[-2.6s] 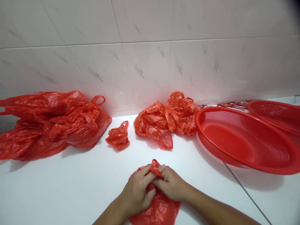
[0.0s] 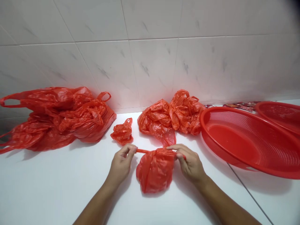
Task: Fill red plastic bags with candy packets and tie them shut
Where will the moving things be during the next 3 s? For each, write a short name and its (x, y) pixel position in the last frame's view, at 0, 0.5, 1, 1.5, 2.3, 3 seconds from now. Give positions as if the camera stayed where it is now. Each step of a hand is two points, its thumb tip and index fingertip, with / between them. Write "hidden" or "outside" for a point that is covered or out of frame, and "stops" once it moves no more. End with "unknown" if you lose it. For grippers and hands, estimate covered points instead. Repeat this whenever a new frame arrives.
red plastic bag: (156, 170) (155, 162) (158, 166) (161, 170) (157, 172) (158, 173)
left hand: (139, 150)/(139, 157) (123, 140)/(126, 146) (131, 142)/(133, 147) (160, 184)/(160, 153) (155, 178)/(160, 153) (154, 176)/(164, 164)
right hand: (175, 158)/(166, 159) (187, 139)/(188, 157) (182, 141)/(185, 157) (168, 171)/(164, 146) (165, 175)/(154, 153) (161, 175)/(152, 165)

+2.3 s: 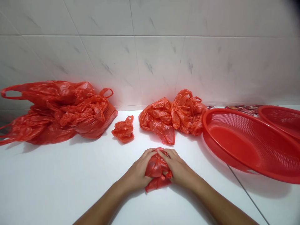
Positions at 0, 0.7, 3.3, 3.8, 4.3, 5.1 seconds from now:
red plastic bag: (124, 130) (124, 130) (124, 130) (140, 142) (159, 156) (155, 158)
left hand: (155, 176)/(162, 152) (155, 174)/(165, 163) unknown
right hand: (165, 173)/(155, 151) (161, 173)/(153, 163) (160, 171)/(156, 164) (163, 167)/(158, 163) (166, 155)/(162, 145) (166, 172)/(160, 153)

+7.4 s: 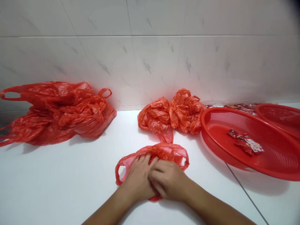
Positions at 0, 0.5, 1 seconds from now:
red plastic bag: (155, 157) (159, 168) (159, 163)
left hand: (156, 185)/(158, 165) (153, 163)/(157, 159) (152, 175)/(158, 152)
right hand: (158, 177)/(155, 182) (173, 180)/(165, 162) (172, 178)/(159, 149)

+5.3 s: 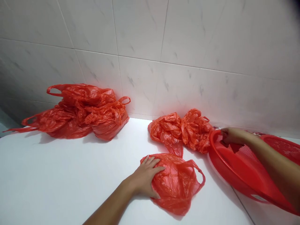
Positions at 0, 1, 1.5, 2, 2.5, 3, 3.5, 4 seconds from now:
bunch of red candy packets: hidden (171, 169) (186, 158) (178, 164) (180, 167) (175, 167) (176, 168) (173, 168)

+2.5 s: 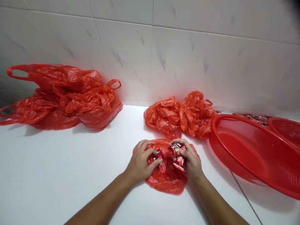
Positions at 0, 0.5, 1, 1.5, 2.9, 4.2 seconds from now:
bunch of red candy packets: (174, 156) (170, 157) (170, 157) (167, 157) (164, 162) hidden
left hand: (159, 158)/(157, 158) (159, 159)/(161, 156) (153, 151)/(156, 149) (160, 159)/(161, 151) (143, 146)/(135, 153) (165, 193)/(161, 144)
right hand: (177, 150)/(173, 143) (174, 147)/(172, 144) (176, 146)/(175, 143) (180, 142)/(174, 143) (184, 151)/(192, 151) (178, 154)/(180, 134)

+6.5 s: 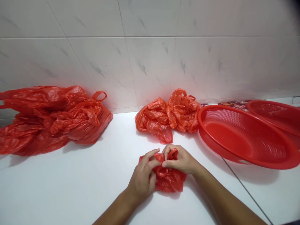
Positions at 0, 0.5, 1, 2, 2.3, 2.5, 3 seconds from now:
red plastic bag: (165, 174) (163, 175) (164, 179) (159, 163) (159, 158) stops
left hand: (152, 170)/(162, 166) (151, 169)/(161, 160) (157, 158)/(161, 159) (132, 144)/(129, 158) (132, 145)/(132, 154) (141, 155)/(136, 138) (144, 154)/(150, 155)
right hand: (161, 166)/(164, 161) (163, 169)/(165, 168) (159, 164)/(155, 165) (179, 137)/(183, 150) (176, 139)/(180, 150) (176, 142)/(174, 150) (169, 144)/(161, 152)

